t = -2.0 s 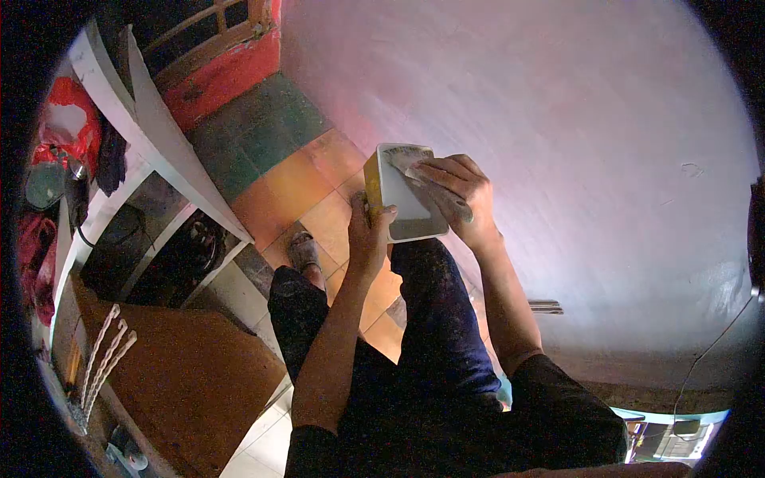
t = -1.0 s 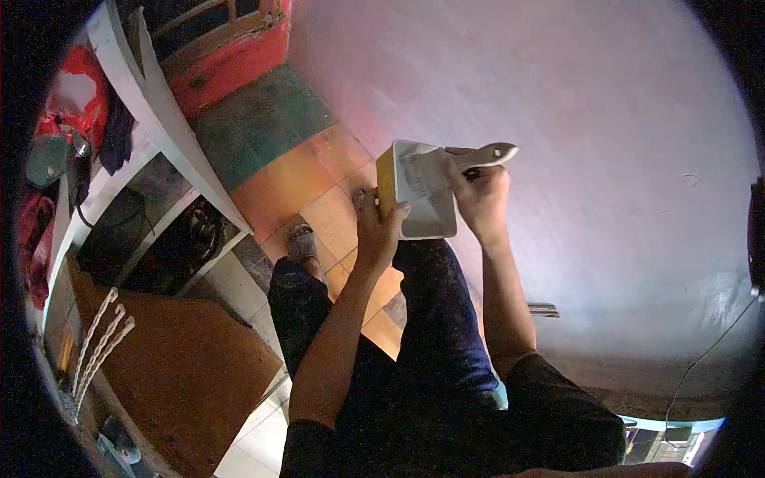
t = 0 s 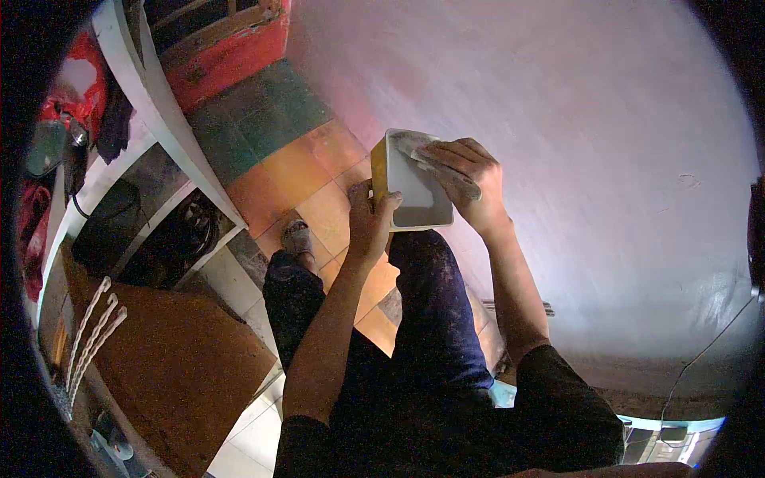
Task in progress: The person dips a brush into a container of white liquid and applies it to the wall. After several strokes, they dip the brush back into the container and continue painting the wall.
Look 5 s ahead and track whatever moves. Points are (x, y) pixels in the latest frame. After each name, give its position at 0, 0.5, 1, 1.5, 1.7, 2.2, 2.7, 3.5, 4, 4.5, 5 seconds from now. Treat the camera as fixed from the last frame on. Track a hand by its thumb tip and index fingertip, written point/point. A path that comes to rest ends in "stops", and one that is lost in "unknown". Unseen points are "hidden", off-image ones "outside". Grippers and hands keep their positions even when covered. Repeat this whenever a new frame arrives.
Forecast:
wide paintbrush: (438, 167) (435, 167) (430, 166) (469, 178) (462, 183) (463, 179) (477, 160) (479, 164) (479, 168) (494, 183) (514, 131)
right hand: (436, 172)/(427, 155) (437, 173)/(427, 154) (431, 175)/(426, 157) (472, 172)/(469, 167) (478, 180)/(471, 174) (480, 179)/(471, 175) (472, 152)/(471, 151) (477, 157)/(475, 160) (478, 161)/(472, 163) (499, 174)/(493, 174) (533, 132)/(521, 120)

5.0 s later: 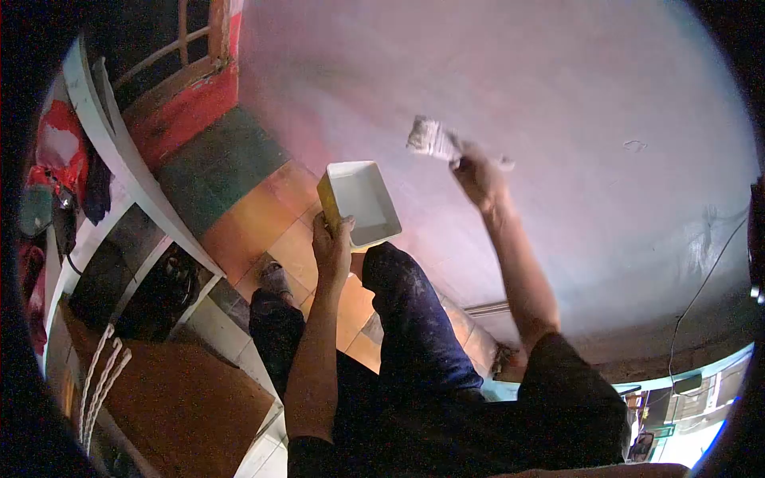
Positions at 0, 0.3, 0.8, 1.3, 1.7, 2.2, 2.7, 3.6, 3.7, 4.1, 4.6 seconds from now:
yellow and white rectangular plastic container: (360, 206) (353, 200) (348, 192) (350, 197) (344, 192) (341, 198) (335, 190) (330, 192) stops
wide paintbrush: (452, 145) (422, 38) (460, 112) (443, 112) (381, 38) (487, 193) (362, 46) (387, 118) (363, 71) (435, 138) (434, 152)
left hand: (348, 217)/(338, 211) (343, 214)/(333, 208) (337, 208)/(328, 202) (340, 213)/(328, 205) (335, 208)/(322, 200) (329, 215)/(319, 208) (326, 207)/(314, 201) (320, 209)/(309, 204) stops
right hand: (469, 141)/(457, 133) (421, 41)/(410, 33) (457, 125)/(467, 117) (457, 118)/(440, 113) (387, 49)/(381, 44) (493, 200)/(491, 201) (384, 60)/(381, 59) (398, 125)/(395, 122) (376, 77)/(377, 73) (443, 148)/(439, 141) (438, 157)/(437, 152)

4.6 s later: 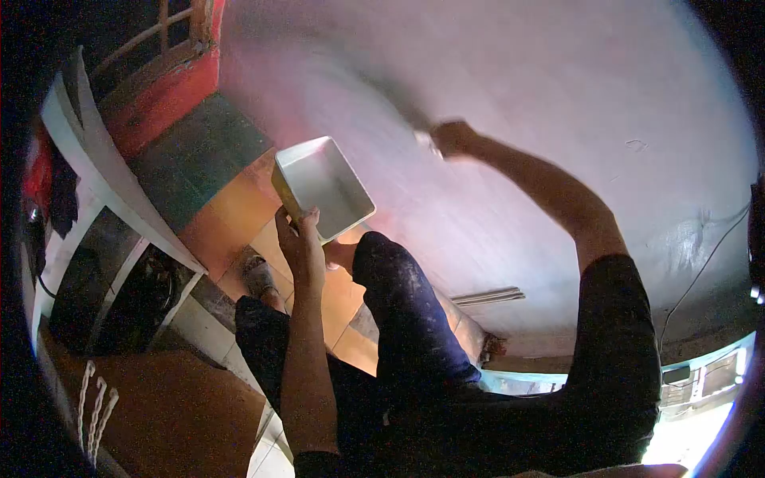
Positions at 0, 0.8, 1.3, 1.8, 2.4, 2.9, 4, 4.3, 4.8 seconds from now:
yellow and white rectangular plastic container: (323, 189) (341, 193) (353, 194) (335, 197) (326, 180) (324, 188) (316, 186) stops
wide paintbrush: (429, 141) (517, 180) (436, 11) (495, 202) (384, 82) (427, 203) (386, 165) (382, 133) (417, 173)
left hand: (311, 207)/(297, 200) (328, 209)/(317, 201) (341, 208)/(329, 200) (319, 212)/(311, 206) (314, 200)/(300, 196) (312, 208)/(296, 205) (301, 207)/(294, 200) stops
right hand: (433, 147)/(432, 140) (526, 186)/(518, 187) (446, 10)/(439, 10) (507, 210)/(490, 211) (394, 86)/(390, 82) (440, 209)/(436, 206) (396, 171)/(394, 167) (390, 141)/(391, 137) (430, 181)/(428, 177)

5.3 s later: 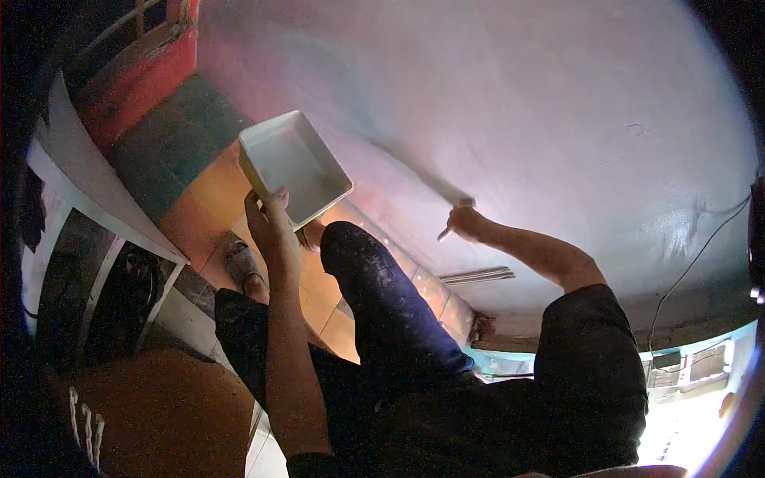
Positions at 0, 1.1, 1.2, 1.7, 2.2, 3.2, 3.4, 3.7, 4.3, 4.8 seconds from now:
wide paintbrush: (454, 220) (368, 123) (336, 74) (401, 196) (318, 92) (324, 83) (384, 183) (399, 197) (420, 206) (360, 46)
left hand: (281, 188)/(266, 183) (280, 191)/(270, 186) (282, 201)/(276, 187) (280, 192)/(263, 187) (281, 191)/(261, 187) (281, 189)/(263, 184) (280, 194)/(265, 188) (276, 196)/(266, 190) (266, 197)/(253, 191) (274, 195)/(260, 188)
right hand: (456, 226)/(455, 226) (381, 129)/(373, 124) (347, 78)/(341, 75) (407, 206)/(408, 206) (323, 99)/(325, 99) (325, 94)/(328, 91) (396, 193)/(397, 191) (413, 203)/(407, 201) (420, 200)/(421, 199) (370, 57)/(356, 50)

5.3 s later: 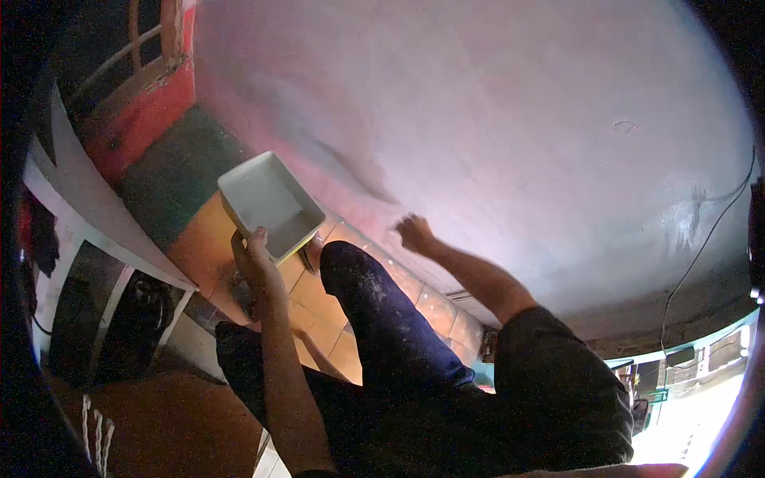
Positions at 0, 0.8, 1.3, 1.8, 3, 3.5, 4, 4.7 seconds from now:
yellow and white rectangular plastic container: (271, 207) (330, 220) (345, 225) (351, 226) (361, 230) stops
wide paintbrush: (398, 226) (469, 205) (397, 203) (411, 206) (420, 201) (394, 204) (399, 202) (389, 213)
left hand: (260, 229)/(251, 224) (313, 240)/(307, 230) (335, 242)/(322, 232) (341, 244)/(327, 232) (353, 248)/(329, 224) (354, 248)/(341, 233) stops
right hand: (399, 234)/(392, 230) (470, 203)/(462, 206) (388, 205)/(389, 199) (409, 202)/(406, 208) (417, 199)/(416, 201) (391, 215)/(389, 200) (395, 214)/(390, 201) (396, 219)/(385, 205)

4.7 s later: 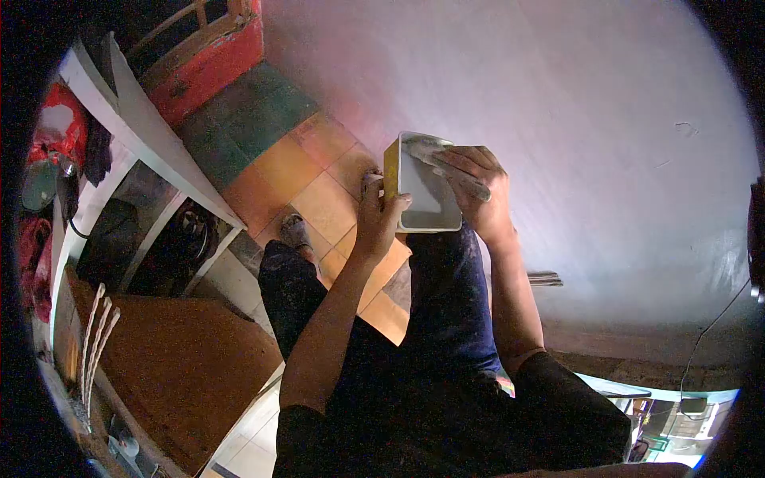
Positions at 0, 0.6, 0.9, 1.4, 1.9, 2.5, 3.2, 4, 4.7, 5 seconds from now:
wide paintbrush: (447, 168) (461, 171) (459, 170) (477, 161) (449, 165) (450, 177) (460, 172) (469, 164) (448, 174) (447, 173)
right hand: (453, 176)/(444, 159) (463, 170)/(463, 171) (456, 167)/(454, 167) (473, 162)/(476, 158) (449, 171)/(445, 158) (452, 186)/(446, 168) (463, 170)/(464, 168) (463, 164)/(464, 164) (450, 180)/(448, 164) (453, 180)/(447, 164)

